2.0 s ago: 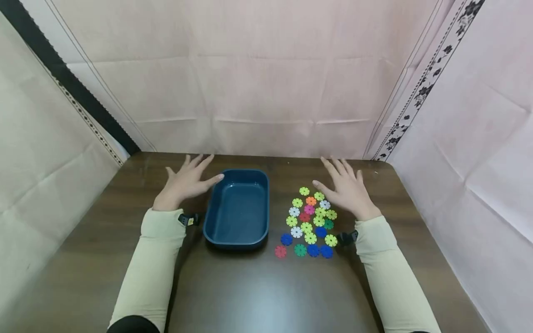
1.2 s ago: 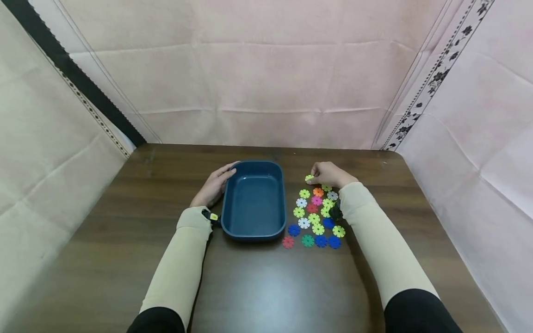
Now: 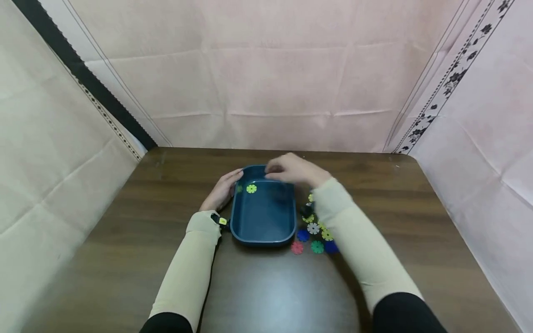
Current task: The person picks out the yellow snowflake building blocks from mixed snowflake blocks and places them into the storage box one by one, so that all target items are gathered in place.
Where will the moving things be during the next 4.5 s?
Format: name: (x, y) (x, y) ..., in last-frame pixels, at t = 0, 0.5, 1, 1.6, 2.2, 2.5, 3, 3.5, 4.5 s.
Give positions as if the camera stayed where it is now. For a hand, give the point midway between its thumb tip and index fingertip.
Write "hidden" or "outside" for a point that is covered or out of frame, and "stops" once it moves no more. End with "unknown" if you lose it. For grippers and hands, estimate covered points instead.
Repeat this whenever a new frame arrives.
yellow snowflake block: (336, 192) (336, 192) (335, 186) (336, 187) (337, 182) (338, 180) (262, 167) (264, 184) (264, 185)
right hand: (267, 175) (332, 187) (331, 187) (332, 188) (337, 178) (337, 175) (266, 164) (262, 178) (330, 183)

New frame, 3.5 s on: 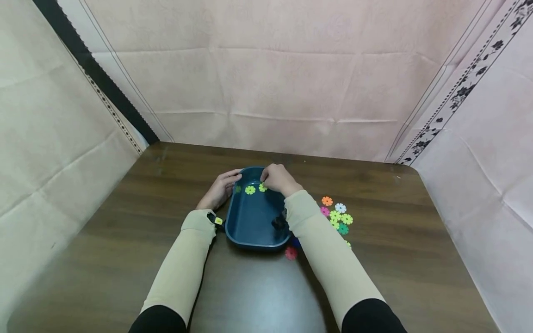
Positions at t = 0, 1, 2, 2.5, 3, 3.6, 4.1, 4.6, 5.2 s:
yellow snowflake block: (311, 204) (311, 204) (318, 199) (320, 195) (320, 195) (321, 194) (295, 186) (273, 189) (274, 188)
right hand: (261, 181) (329, 190) (316, 199) (320, 193) (321, 192) (321, 191) (294, 183) (266, 189) (299, 181)

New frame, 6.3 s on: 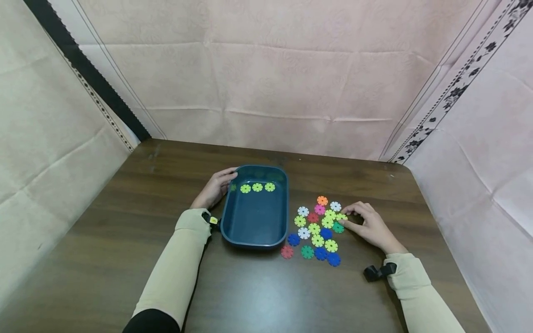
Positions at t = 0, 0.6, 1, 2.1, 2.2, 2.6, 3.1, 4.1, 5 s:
yellow snowflake block: (341, 217) (345, 215) (345, 215) (320, 210) (301, 210) (246, 195) stops
right hand: (340, 218) (342, 215) (343, 214) (320, 206) (302, 204) (242, 190) (243, 189) (339, 206) (330, 214)

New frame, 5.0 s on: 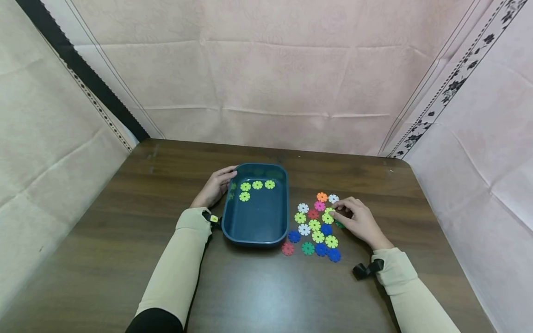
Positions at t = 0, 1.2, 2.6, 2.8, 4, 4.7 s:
yellow snowflake block: (327, 218) (329, 215) (330, 213) (330, 213) (258, 197) (259, 197)
right hand: (330, 211) (327, 213) (330, 210) (331, 208) (254, 187) (333, 205)

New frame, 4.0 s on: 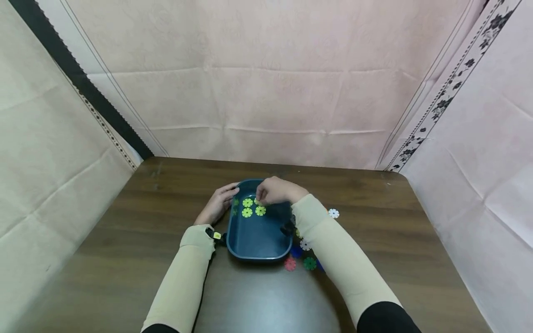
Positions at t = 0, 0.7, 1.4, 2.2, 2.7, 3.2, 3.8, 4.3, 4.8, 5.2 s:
right hand: (257, 201) (334, 217) (332, 223) (330, 226) (329, 227) (327, 228) (327, 228) (328, 226) (328, 224) (318, 216)

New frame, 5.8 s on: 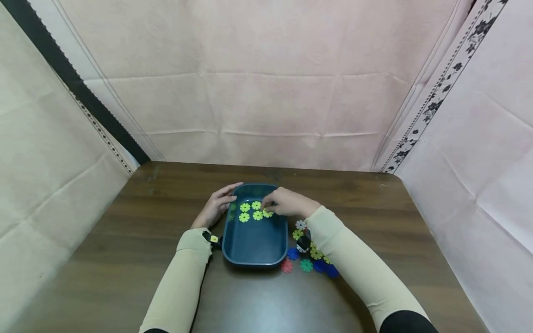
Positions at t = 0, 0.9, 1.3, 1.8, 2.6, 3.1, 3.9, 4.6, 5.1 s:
blue snowflake block: (331, 271) (334, 272) (338, 283) (332, 290) stops
right hand: (260, 209) (304, 214) (307, 228) (298, 234) stops

